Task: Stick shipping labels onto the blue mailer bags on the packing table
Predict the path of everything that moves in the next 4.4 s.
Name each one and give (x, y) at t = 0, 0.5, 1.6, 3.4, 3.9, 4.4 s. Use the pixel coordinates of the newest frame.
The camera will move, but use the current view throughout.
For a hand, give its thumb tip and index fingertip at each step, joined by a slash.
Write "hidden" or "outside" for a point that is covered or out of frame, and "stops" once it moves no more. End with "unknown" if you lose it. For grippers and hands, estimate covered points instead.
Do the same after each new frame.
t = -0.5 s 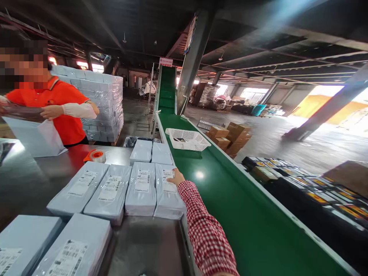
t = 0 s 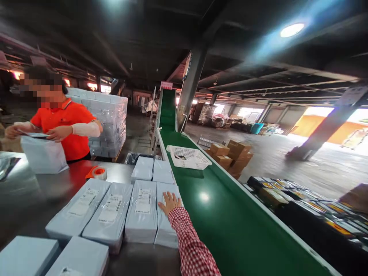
white shipping label: hidden hidden hidden (145, 164) (144, 168) (136, 167)

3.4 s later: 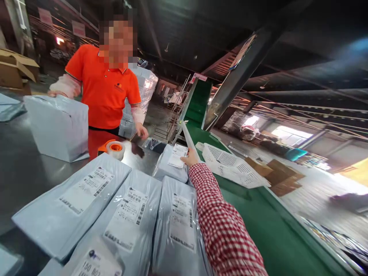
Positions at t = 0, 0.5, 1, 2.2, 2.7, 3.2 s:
white shipping label: hidden hidden outside (143, 146) (79, 134) (61, 128)
right hand: (181, 157)/(186, 148) (172, 155)/(183, 146) outside/(108, 247) (163, 131)/(169, 132) (78, 139)/(92, 123) (66, 131)/(84, 127)

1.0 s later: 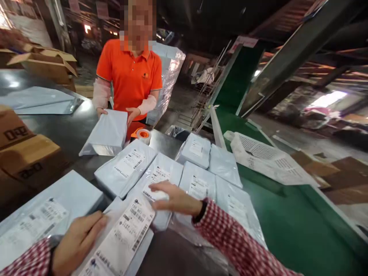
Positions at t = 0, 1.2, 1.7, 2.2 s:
strip of shipping labels: (115, 249) hidden hidden (96, 269)
white shipping label: (132, 222) (172, 139) (122, 125) (115, 123)
right hand: (145, 218)/(146, 198) (188, 129)/(193, 128) (122, 129)/(130, 116) (120, 126)/(127, 121)

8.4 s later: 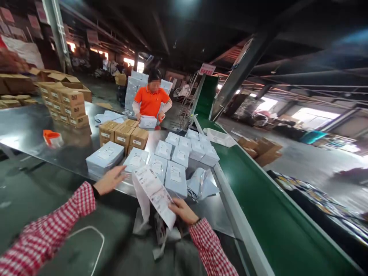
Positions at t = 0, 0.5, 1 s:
strip of shipping labels: (154, 195) (149, 226) (149, 229)
left hand: (131, 178)/(130, 171) (141, 197)/(139, 207) (157, 207)/(156, 198)
right hand: (168, 205)/(165, 207) (155, 223)/(150, 223) (155, 241)/(149, 228)

